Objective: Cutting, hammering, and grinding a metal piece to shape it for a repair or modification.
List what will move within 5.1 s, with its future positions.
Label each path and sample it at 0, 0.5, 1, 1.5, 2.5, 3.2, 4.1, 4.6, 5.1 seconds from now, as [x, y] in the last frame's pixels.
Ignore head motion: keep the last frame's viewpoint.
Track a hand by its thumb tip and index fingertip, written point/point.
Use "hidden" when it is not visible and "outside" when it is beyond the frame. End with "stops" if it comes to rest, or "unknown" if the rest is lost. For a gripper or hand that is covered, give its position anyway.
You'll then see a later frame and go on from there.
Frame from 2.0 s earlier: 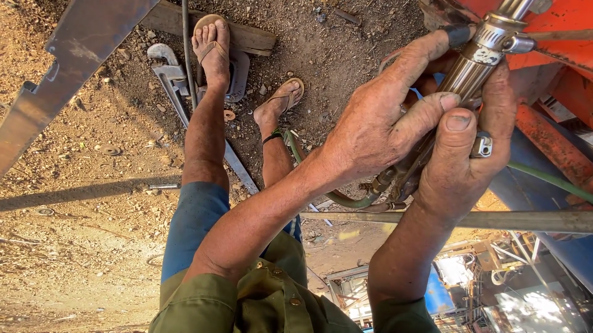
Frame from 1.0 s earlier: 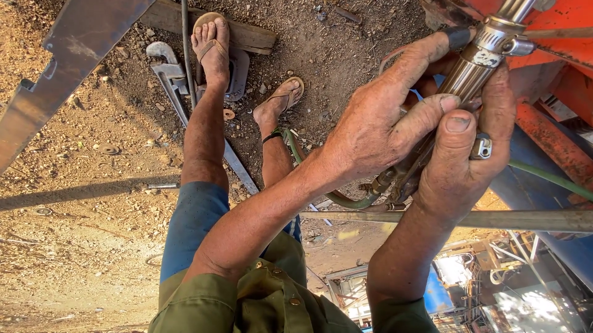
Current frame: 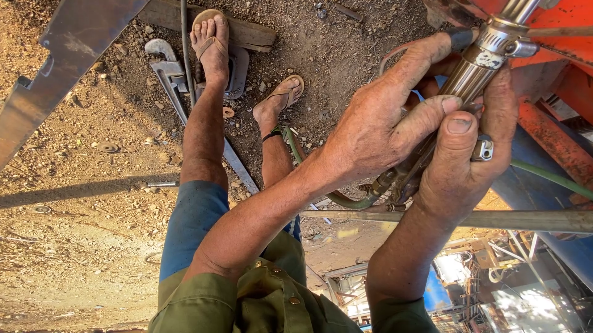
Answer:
gas cutting torch: [478, 69] [478, 69] [477, 71] [475, 72] [474, 75] [471, 77] [469, 80] stops
green lighter: [484, 150] [484, 150] [482, 150] [480, 152] [478, 153] [475, 155] [474, 155] stops
left hand: [447, 103]/[449, 43] [447, 104]/[447, 43] [446, 106]/[448, 46] [444, 108]/[445, 48] [443, 109]/[445, 48] [440, 109]/[443, 51] [438, 111]/[442, 53] [437, 113]/[438, 54] [435, 113]/[438, 57]
right hand: [460, 117]/[500, 73] [461, 116]/[499, 73] [461, 117]/[498, 76] [458, 119]/[496, 78] [457, 121]/[494, 81] [453, 122]/[490, 79] [450, 124]/[488, 82] [450, 125]/[486, 85] [449, 126]/[483, 87]

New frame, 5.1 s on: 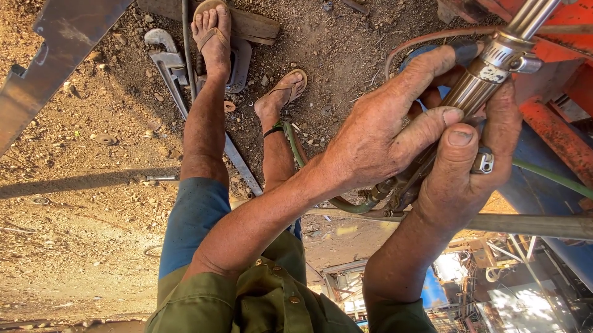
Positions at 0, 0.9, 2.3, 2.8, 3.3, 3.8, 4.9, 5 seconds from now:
gas cutting torch: [483, 81] [481, 84] [475, 89] [474, 91] [471, 93] [454, 151] outside outside
green lighter: [485, 162] [482, 163] [475, 165] [474, 166] [471, 167] [459, 234] outside outside
left hand: [450, 114]/[454, 54] [446, 116]/[451, 56] [441, 119]/[445, 62] [440, 120]/[444, 64] [436, 122]/[440, 67] [388, 183]/[391, 153] outside outside
right hand: [464, 128]/[501, 87] [460, 129]/[495, 90] [453, 132]/[492, 93] [453, 135]/[487, 100] [449, 136]/[484, 101] [440, 210]/[457, 180] outside outside

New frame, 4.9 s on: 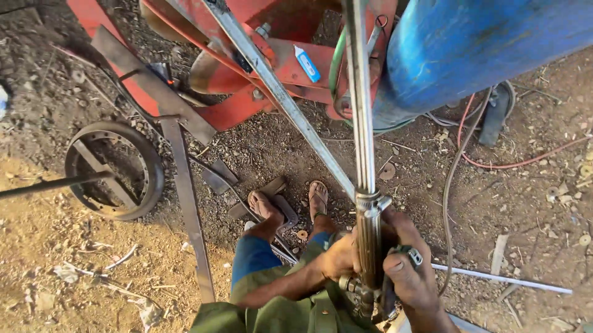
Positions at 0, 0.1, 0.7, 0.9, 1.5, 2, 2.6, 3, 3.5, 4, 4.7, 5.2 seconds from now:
gas cutting torch: [368, 199] [380, 198] [461, 244] [429, 160] [344, 1] [336, 36] stops
green lighter: [412, 256] [422, 246] [507, 273] hidden hidden hidden [268, 197] [284, 193] [272, 198] [236, 159] [226, 112] [231, 130]
wooden-handled hammer: hidden hidden hidden hidden hidden hidden hidden hidden [186, 115] [186, 115] [186, 115] [186, 147]
left hand: [363, 266]/[361, 267] [370, 259]/[379, 267] [194, 292]/[192, 289] [197, 291]/[201, 288] outside [163, 294]/[173, 291] [185, 249]/[189, 247] [156, 116]/[144, 116] [178, 161]/[180, 159] unknown
right hand: [393, 262]/[364, 221] [428, 256]/[379, 210] [479, 266]/[475, 248] [442, 181]/[447, 166] [366, 3]/outside [357, 118]/[353, 110] [255, 200]/[262, 201] [272, 196]/[277, 200] [267, 197]/[269, 196] [233, 158]/[236, 156] [223, 115]/[222, 108] [232, 154]/[234, 155]

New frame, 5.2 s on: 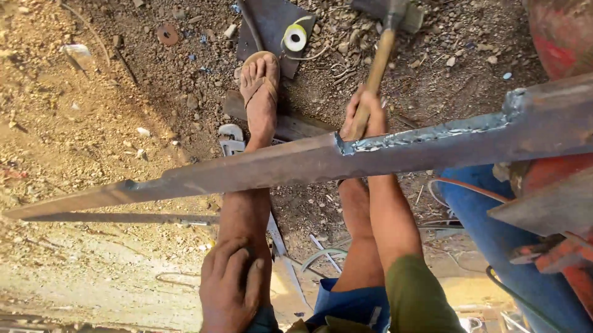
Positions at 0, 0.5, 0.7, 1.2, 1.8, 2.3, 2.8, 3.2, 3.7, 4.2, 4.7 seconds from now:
green lighter: [439, 104] [448, 272] outside outside outside outside hidden hidden hidden outside [422, 244]
wooden-handled hammer: [382, 56] outside outside hidden outside outside hidden hidden outside outside [411, 206]
short flat steel offcut: [547, 203] [547, 203] [547, 203] outside [547, 59] outside [40, 24] stops
long notched steel bar: [278, 165] [278, 165] [278, 165] [278, 165] [278, 165] [278, 165] [278, 165] [278, 165] [278, 165] [280, 170] [263, 176]
left hand: [261, 82]/[269, 60] [290, 273]/[281, 266] outside/[559, 293] unknown
right hand: [362, 96]/[359, 97] [388, 321]/[410, 287] outside outside outside outside unknown

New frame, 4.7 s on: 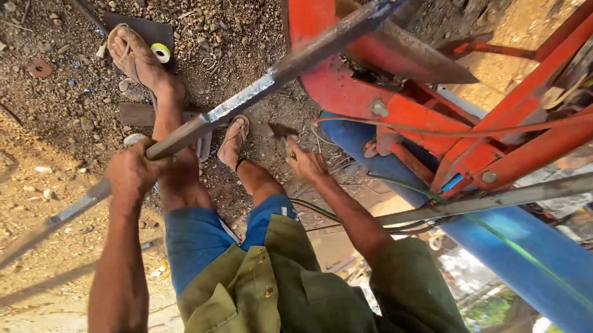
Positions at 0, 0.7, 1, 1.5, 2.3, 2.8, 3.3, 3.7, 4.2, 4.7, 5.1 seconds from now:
green lighter: [293, 155] [296, 203] [314, 183] [291, 200] [292, 198] [287, 206] [250, 225] [236, 226] [254, 195] [230, 195] [226, 191]
wooden-handled hammer: [285, 139] [267, 99] stops
long notched steel bar: [167, 148] [174, 148] [177, 149] [159, 132] [170, 149] [174, 153] [188, 156] [187, 152] [185, 147] [177, 134] [219, 95]
left hand: [172, 160]/[159, 147] [172, 161]/[165, 150] [179, 172]/[165, 150] [159, 161]/[149, 145] [164, 160]/[162, 145] [169, 162]/[167, 148] [173, 172]/[166, 154] [170, 177]/[163, 152] [169, 167]/[164, 147] [164, 167]/[165, 155] [129, 145]/[120, 120]
right hand: [291, 160]/[288, 140] [289, 201]/[285, 192] [305, 185]/[299, 177] [286, 199]/[283, 194] [283, 194]/[283, 190] [277, 201]/[272, 198] [241, 216]/[236, 211] [226, 215]/[228, 207] [248, 182]/[249, 178] [222, 179]/[226, 177] [214, 182]/[222, 171]

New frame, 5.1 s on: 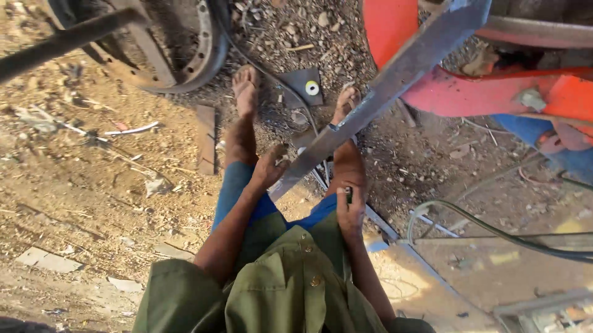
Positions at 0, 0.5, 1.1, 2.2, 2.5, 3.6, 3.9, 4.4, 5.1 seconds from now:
green lighter: [348, 194] hidden hidden [282, 134] [327, 249] [550, 36] outside outside outside
gray angle grinder: hidden hidden hidden outside [357, 10] outside outside outside outside
left hand: [291, 163]/[286, 148] [321, 233]/[316, 220] outside [347, 132]/[330, 145] [379, 240]/[369, 202] [542, 14]/[566, 16] outside outside outside
right hand: [340, 187]/[346, 178] [335, 236]/[329, 200] [398, 243]/[392, 235] [384, 54]/[335, 29] [385, 207]/[368, 166] outside outside [561, 30]/outside [538, 3]/outside

